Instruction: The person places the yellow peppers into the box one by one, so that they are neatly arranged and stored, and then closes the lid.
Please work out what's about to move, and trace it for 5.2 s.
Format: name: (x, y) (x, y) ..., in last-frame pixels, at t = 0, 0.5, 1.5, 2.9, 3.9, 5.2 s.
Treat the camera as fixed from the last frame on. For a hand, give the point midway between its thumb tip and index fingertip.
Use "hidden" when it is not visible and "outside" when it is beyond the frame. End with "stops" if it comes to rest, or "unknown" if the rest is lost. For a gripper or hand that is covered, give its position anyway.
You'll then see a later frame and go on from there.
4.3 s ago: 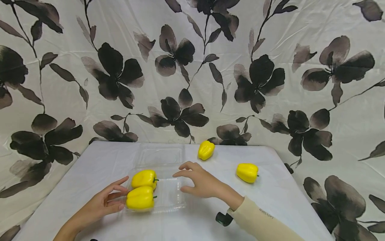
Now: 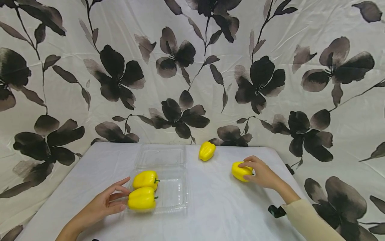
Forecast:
yellow bell pepper: (242, 171) (233, 169) (216, 166) (189, 167) (174, 174) (170, 180)
right hand: (235, 171) (226, 169) (209, 167) (183, 168) (169, 175) (165, 181)

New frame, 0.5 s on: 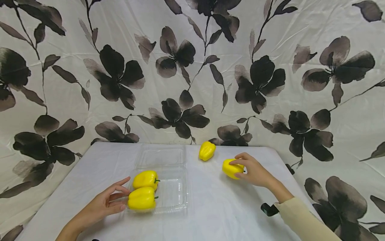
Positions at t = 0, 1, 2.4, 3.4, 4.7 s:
yellow bell pepper: (233, 169) (216, 166) (189, 166) (174, 174) (170, 180)
right hand: (226, 169) (209, 167) (183, 168) (169, 175) (165, 181)

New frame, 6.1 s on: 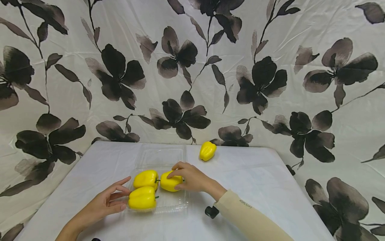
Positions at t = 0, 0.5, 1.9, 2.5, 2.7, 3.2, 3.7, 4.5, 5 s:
yellow bell pepper: (208, 151) (208, 151) (208, 151) (208, 152) (208, 152) (208, 153) (206, 154) (208, 156) (210, 158)
right hand: (166, 182) (167, 183) (189, 162) (199, 155) (201, 154) (201, 152) (198, 153) (202, 154) (203, 157)

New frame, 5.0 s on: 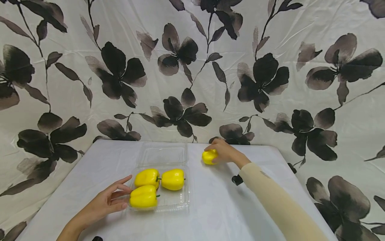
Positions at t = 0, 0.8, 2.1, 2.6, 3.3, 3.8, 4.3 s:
yellow bell pepper: (211, 157) (208, 165) (188, 179) (180, 185) (173, 191) stops
right hand: (204, 155) (199, 164) (178, 178) (171, 185) (163, 190) stops

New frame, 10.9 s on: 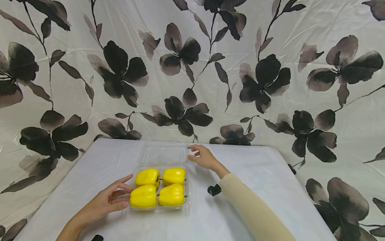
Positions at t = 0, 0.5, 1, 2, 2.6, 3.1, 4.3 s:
hinged lid of clear plastic box: (164, 154) (164, 154) (164, 154) (163, 151) (164, 147) stops

